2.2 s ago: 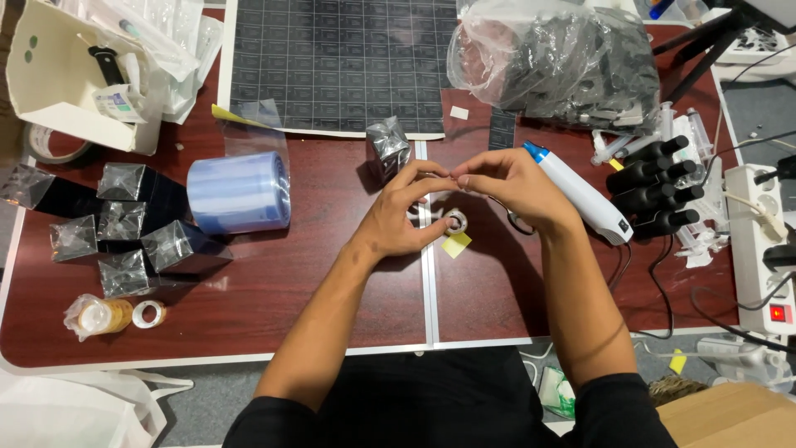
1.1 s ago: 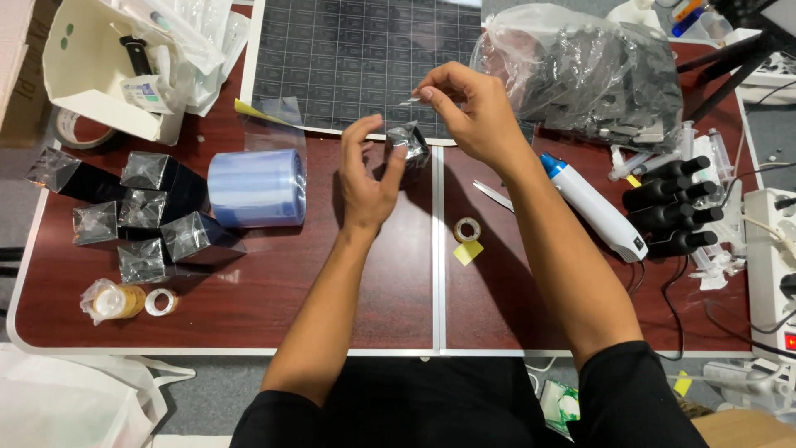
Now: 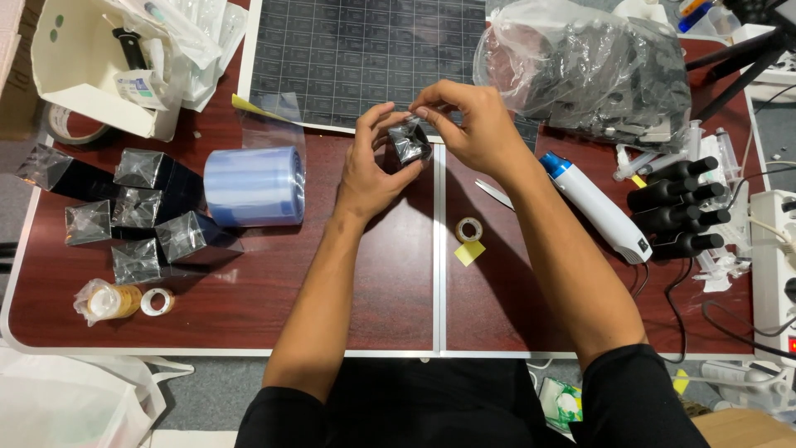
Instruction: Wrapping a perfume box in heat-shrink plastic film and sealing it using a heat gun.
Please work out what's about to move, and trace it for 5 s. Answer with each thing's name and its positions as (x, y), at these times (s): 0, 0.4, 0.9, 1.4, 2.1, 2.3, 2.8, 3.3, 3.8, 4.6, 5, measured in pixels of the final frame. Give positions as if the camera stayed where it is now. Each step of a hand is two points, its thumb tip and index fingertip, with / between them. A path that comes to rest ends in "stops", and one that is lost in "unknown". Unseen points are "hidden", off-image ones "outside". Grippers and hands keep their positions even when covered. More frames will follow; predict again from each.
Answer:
small piece of clear tape: (407, 115) (409, 120) (412, 109) (411, 100) (402, 99) (404, 107) (409, 112) (411, 114) (411, 118) (409, 131) hidden
left hand: (423, 164)/(393, 106) (422, 165)/(393, 106) (422, 163)/(419, 132) (425, 163)/(423, 143) (426, 163)/(421, 145) (425, 163)/(421, 142) (424, 163)/(420, 142) (424, 162)/(420, 142) (423, 160)/(422, 143) (420, 160)/(421, 143) (422, 161)/(394, 119)
right hand: (417, 111)/(414, 109) (416, 114)/(413, 114) (409, 93)/(408, 96) (409, 80)/(408, 88) (406, 77)/(410, 83) (420, 92)/(415, 94) (413, 100)/(415, 100) (414, 103)/(416, 105) (412, 108)/(417, 109) (422, 133)/(427, 130) (423, 141)/(419, 136)

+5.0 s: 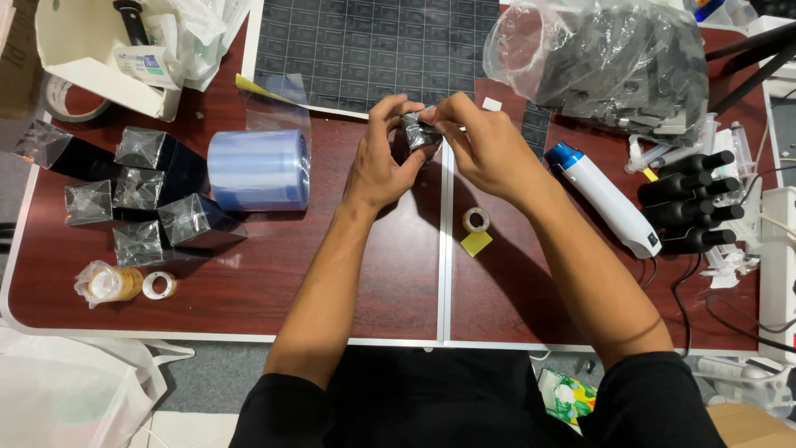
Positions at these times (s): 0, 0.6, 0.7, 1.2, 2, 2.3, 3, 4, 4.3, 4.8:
black perfume box in clear film: (418, 134) (416, 135) (416, 135) (426, 129) (418, 142) (432, 148) (430, 142) (411, 156) (431, 153) (467, 148)
white heat gun with blue nozzle: (607, 202) (607, 202) (607, 202) (607, 202) (600, 195) (600, 196) (605, 197) (575, 184) (633, 107) (667, 156)
left hand: (433, 146)/(406, 102) (430, 145)/(426, 115) (430, 148)/(426, 115) (439, 142)/(428, 112) (420, 133)/(383, 95) (421, 132)/(394, 101) (431, 129)/(398, 121) (512, 206)/(505, 152) (405, 181)/(419, 109) (446, 171)/(445, 127)
right hand: (436, 125)/(432, 120) (434, 152)/(427, 149) (433, 158)/(424, 151) (437, 160)/(427, 149) (612, 241)/(640, 219) (609, 238)/(652, 216) (615, 236)/(646, 210) (644, 186)/(596, 164) (734, 123)/(658, 92) (758, 197)/(731, 147)

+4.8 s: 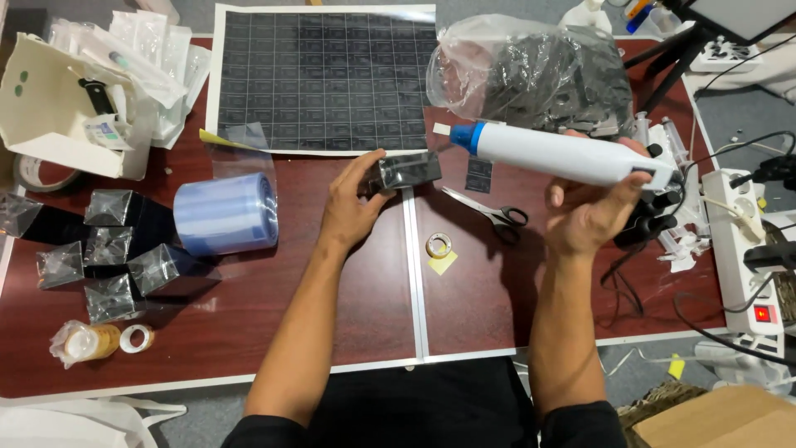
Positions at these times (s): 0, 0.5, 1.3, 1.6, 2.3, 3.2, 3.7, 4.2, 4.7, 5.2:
white heat gun with blue nozzle: (563, 156) (540, 204) (506, 219) (502, 218) (493, 216) (519, 205) (514, 188) (522, 193) (519, 195) (501, 192)
left hand: (394, 193)/(385, 154) (370, 195)/(383, 148) (375, 175)/(378, 145) (382, 178)/(383, 151) (374, 171)/(383, 148) (382, 178)/(386, 156) stops
right hand: (650, 181)/(624, 141) (606, 234)/(597, 191) (490, 252)/(548, 213) (475, 232)/(519, 194) (465, 232)/(520, 194) (490, 217)/(549, 190) (493, 196)/(550, 171) (500, 208)/(550, 173) (497, 205)/(545, 172) (484, 202)/(530, 171)

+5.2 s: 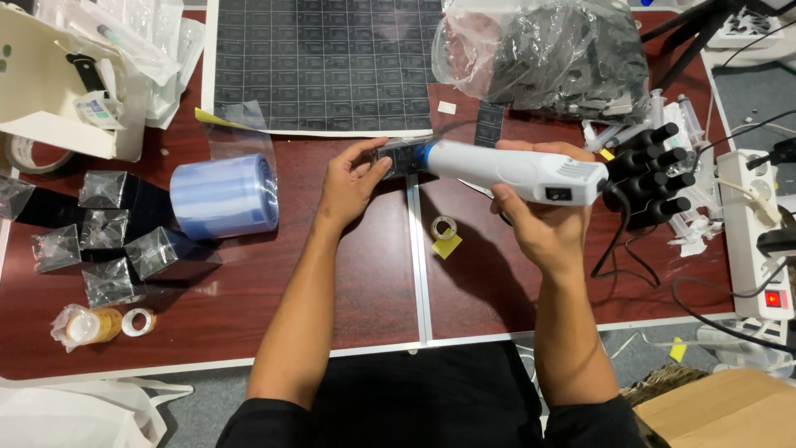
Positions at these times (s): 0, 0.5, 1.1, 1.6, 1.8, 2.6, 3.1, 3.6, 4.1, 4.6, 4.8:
white heat gun with blue nozzle: (512, 172) (488, 185) (483, 209) (513, 200) (519, 200) (479, 206) (504, 189) (512, 166) (523, 170) (512, 161) (555, 165)
left hand: (390, 162)/(386, 137) (378, 154)/(382, 134) (372, 150)/(379, 131) (388, 161)/(382, 137) (386, 161)/(382, 138) (377, 152)/(383, 138) (391, 165)/(385, 138) (389, 163)/(383, 138) (389, 163)/(385, 137) (388, 168)/(379, 134) (401, 190)/(386, 131)
right hand: (492, 183)/(541, 151) (467, 202)/(517, 165) (459, 224)/(510, 187) (486, 209)/(539, 180) (495, 209)/(545, 184) (457, 225)/(509, 193) (482, 199)/(533, 171) (487, 175)/(539, 147) (494, 181)/(546, 147) (487, 173)/(535, 138) (542, 164)/(586, 150)

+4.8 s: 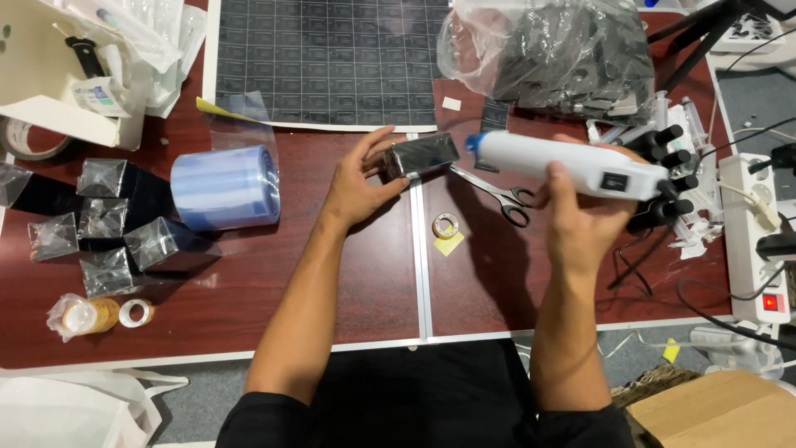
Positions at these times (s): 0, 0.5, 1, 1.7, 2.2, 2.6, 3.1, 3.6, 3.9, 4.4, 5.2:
white heat gun with blue nozzle: (566, 164) (501, 198) (501, 198) (510, 206) (531, 202) (534, 172) (514, 167) (500, 179) (523, 194) (544, 187) (534, 192)
left hand: (407, 185)/(394, 126) (407, 183)/(404, 139) stops
right hand: (552, 163)/(598, 150) (467, 212)/(525, 175) (472, 210)/(521, 172) (490, 222)/(548, 191) (508, 213)/(533, 181) (510, 185)/(561, 151) (468, 180)/(535, 136) (472, 192)/(520, 158) (483, 205)/(545, 162) (517, 195)/(573, 164) (503, 202)/(562, 173)

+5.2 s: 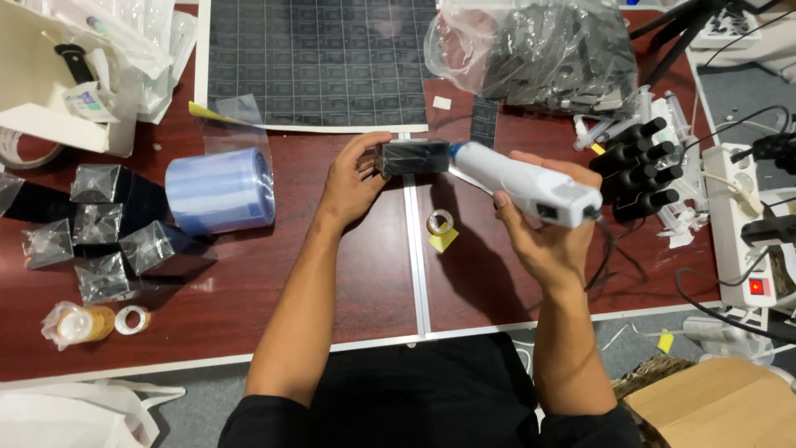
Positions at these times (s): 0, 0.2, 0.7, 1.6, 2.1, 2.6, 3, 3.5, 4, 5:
white heat gun with blue nozzle: (526, 183) (514, 189) (494, 195) (494, 189) (498, 183) (525, 186) (553, 182) (535, 191) (502, 186) (496, 204)
right hand: (496, 193)/(552, 163) (483, 201)/(535, 170) (470, 209)/(519, 180) (468, 203)/(520, 169) (477, 195)/(532, 169) (499, 197)/(553, 170) (526, 192)/(583, 165) (505, 201)/(559, 165) (470, 199)/(528, 170) (470, 212)/(512, 184)

